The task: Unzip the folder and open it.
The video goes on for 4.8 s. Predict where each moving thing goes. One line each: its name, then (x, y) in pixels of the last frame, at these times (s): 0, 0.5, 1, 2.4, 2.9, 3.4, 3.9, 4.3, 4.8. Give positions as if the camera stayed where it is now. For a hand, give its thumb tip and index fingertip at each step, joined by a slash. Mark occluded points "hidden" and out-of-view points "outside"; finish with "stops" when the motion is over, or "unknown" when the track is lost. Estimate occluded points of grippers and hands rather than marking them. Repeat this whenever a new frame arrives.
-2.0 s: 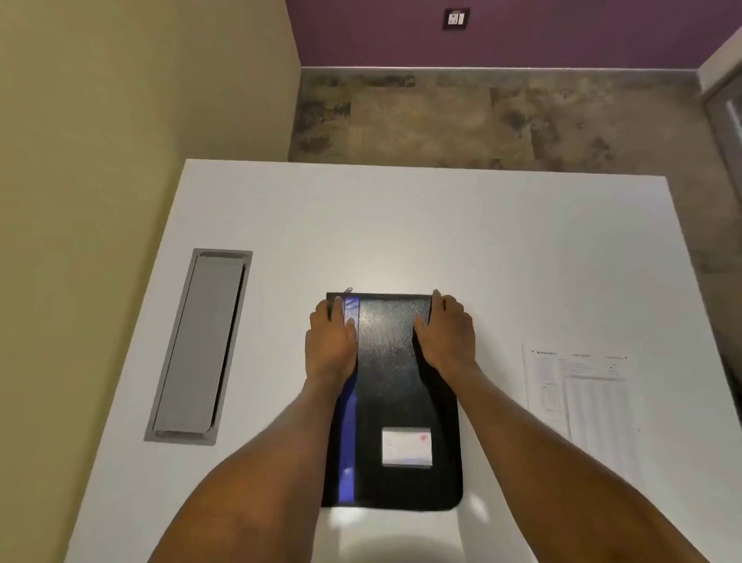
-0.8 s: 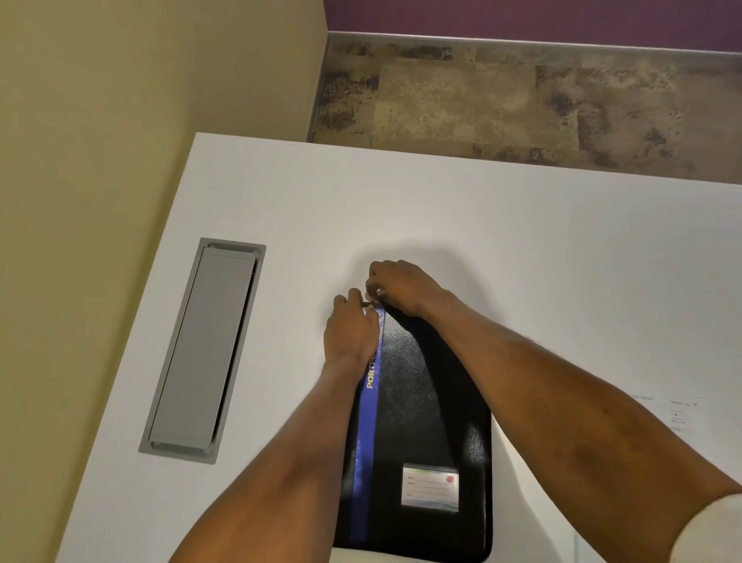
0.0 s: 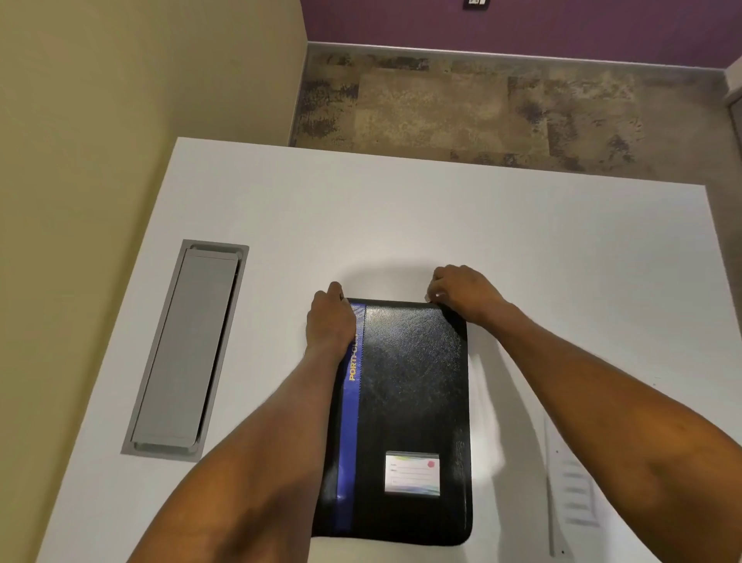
black zippered portfolio folder: (398, 416) (399, 416) (404, 418) (402, 417) (403, 423) (404, 442) (404, 453) (406, 463) (402, 454)
left hand: (337, 301)/(339, 303) (336, 302)/(339, 305) (401, 315)/(389, 290) (472, 340)/(445, 305) (467, 362)/(451, 316) (442, 509)/(433, 440) (428, 555)/(436, 476) (432, 562)/(437, 482) (426, 562)/(436, 490)
right hand: (433, 297)/(430, 300) (471, 337)/(470, 337) (477, 359)/(472, 358) (478, 476)/(479, 468) (473, 526)/(473, 517) (483, 529)/(476, 535) (490, 554)/outside outside outside

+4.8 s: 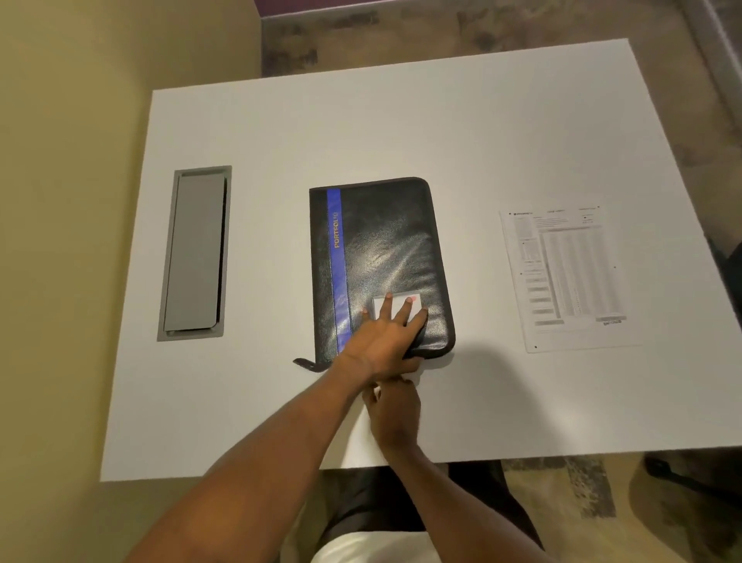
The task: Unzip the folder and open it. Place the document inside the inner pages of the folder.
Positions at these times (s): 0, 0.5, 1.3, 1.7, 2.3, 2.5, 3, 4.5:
black zippered portfolio folder: (380, 269) (381, 267) (338, 277) (309, 281) stops
left hand: (419, 363)/(420, 310) (416, 349)/(414, 315) (270, 368)/(273, 343) (219, 374)/(227, 377) (250, 377)/(246, 386) (245, 376)/(231, 381) (449, 270)/(421, 245) (541, 267)/(534, 265)
right hand: (366, 388)/(371, 391) (346, 394)/(353, 381) (417, 367)/(411, 329) (418, 364)/(407, 330) (415, 369)/(408, 334) (420, 360)/(413, 329) (541, 273)/(555, 240) (607, 269)/(621, 253)

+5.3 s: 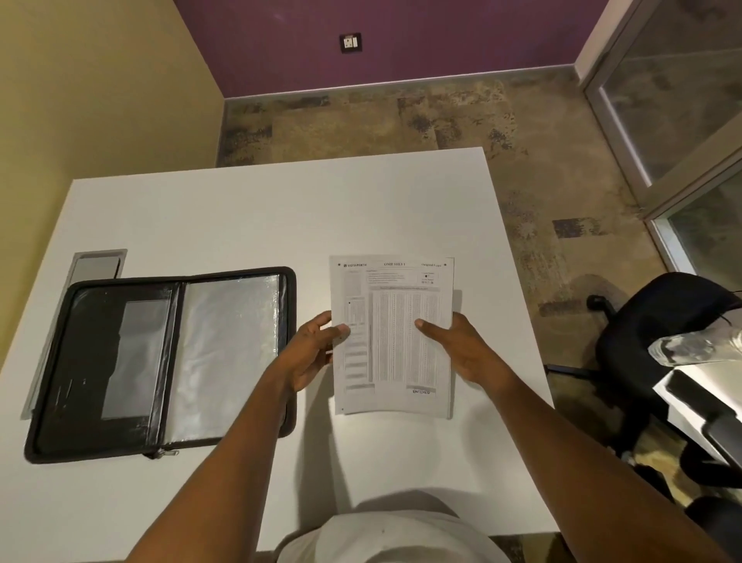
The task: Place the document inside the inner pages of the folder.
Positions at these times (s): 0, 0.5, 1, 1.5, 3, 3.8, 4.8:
black zippered portfolio folder: (168, 362) (168, 362) (168, 362) (168, 362) (185, 363) (184, 362) (178, 360)
printed paper document: (392, 335) (374, 323) (378, 324) (302, 325) (255, 288) (230, 195) (209, 225)
left hand: (347, 330)/(353, 316) (349, 328)/(347, 309) (354, 334)/(351, 317) (256, 333)/(265, 324) (193, 289)/(195, 290) (193, 287)/(198, 286) (216, 283)/(218, 280)
right hand: (416, 322)/(413, 309) (401, 325)/(403, 316) (398, 330)/(404, 320) (317, 324)/(322, 306) (265, 283)/(271, 276) (240, 198)/(252, 190) (219, 220)/(223, 215)

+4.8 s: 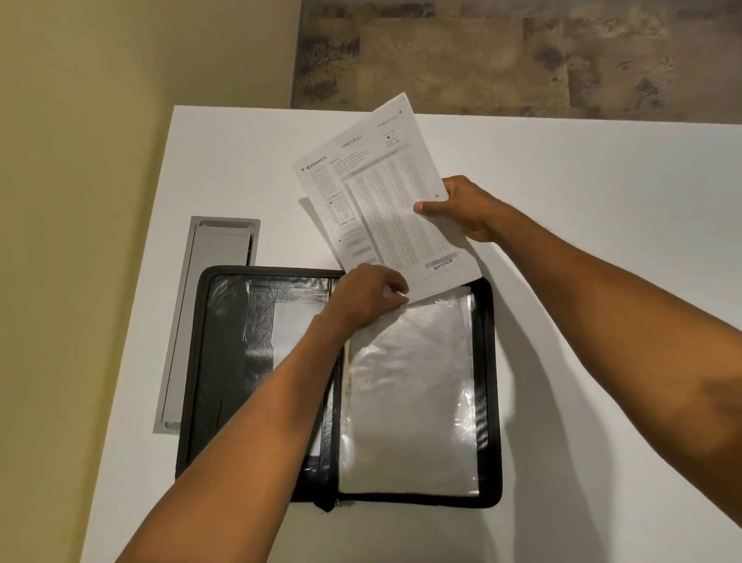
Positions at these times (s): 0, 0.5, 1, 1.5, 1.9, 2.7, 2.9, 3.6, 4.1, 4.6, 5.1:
printed paper document: (387, 209) (386, 214) (389, 214) (391, 225) (397, 236) (397, 244) (401, 248) (400, 281) (400, 298) (400, 333) (403, 359)
left hand: (405, 298)/(404, 291) (405, 300)/(402, 296) (461, 292)/(459, 296) (457, 285)/(461, 281) (466, 295)/(464, 292) (459, 287)/(463, 295) (461, 287)/(465, 294) (459, 283)/(464, 290) (461, 281)/(464, 286) (461, 287)/(463, 293) (457, 286)/(464, 295)
right hand: (416, 207)/(410, 197) (414, 214)/(409, 207) (414, 210)/(411, 201) (414, 219)/(412, 214) (417, 228)/(417, 224) (417, 229)/(420, 230) (426, 245)/(426, 240) (451, 267)/(459, 270) (458, 246)/(459, 245) (452, 254)/(452, 248) (473, 275)/(449, 279)

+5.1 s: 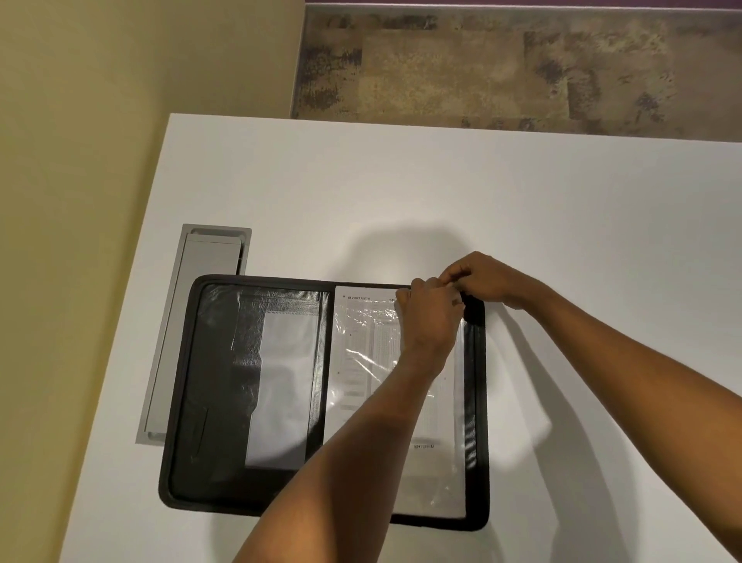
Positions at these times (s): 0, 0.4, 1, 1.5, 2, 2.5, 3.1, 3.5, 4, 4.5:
printed paper document: (394, 371) (395, 397) (396, 405) stops
left hand: (448, 301)/(455, 310) (449, 305)/(456, 303) (453, 302)/(452, 305) (404, 300)/(412, 307) (392, 303)/(394, 300) (364, 302)/(361, 307) (360, 300)/(356, 312) (377, 313)/(376, 303) (400, 378)/(405, 329) (262, 342)/(243, 305)
right hand: (465, 290)/(441, 293) (462, 319)/(444, 319) (448, 317)/(455, 313) (445, 309)/(439, 301) (445, 312)/(446, 317) (445, 304)/(454, 310) (446, 309)/(453, 316) (470, 325)/(470, 312) (413, 448)/(433, 406) (461, 488)/(459, 436)

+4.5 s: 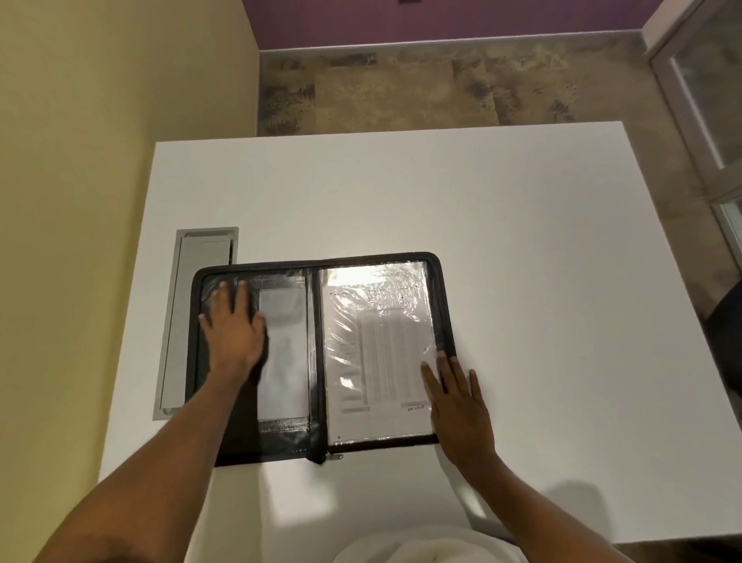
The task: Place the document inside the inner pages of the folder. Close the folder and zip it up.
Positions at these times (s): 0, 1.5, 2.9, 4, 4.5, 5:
black zippered portfolio folder: (319, 356) (357, 386) (394, 353) (398, 351) (399, 353) (403, 355)
left hand: (260, 312)/(240, 284) (294, 293)/(287, 287) (419, 375)/(405, 337) (332, 467)/(339, 469) (333, 468)/(337, 482) (331, 465)/(336, 466)
right hand: (442, 409)/(434, 365) (290, 415)/(310, 370) (454, 401)/(457, 362) (352, 483)/(352, 460) (351, 479)/(359, 483) (390, 474)/(391, 480)

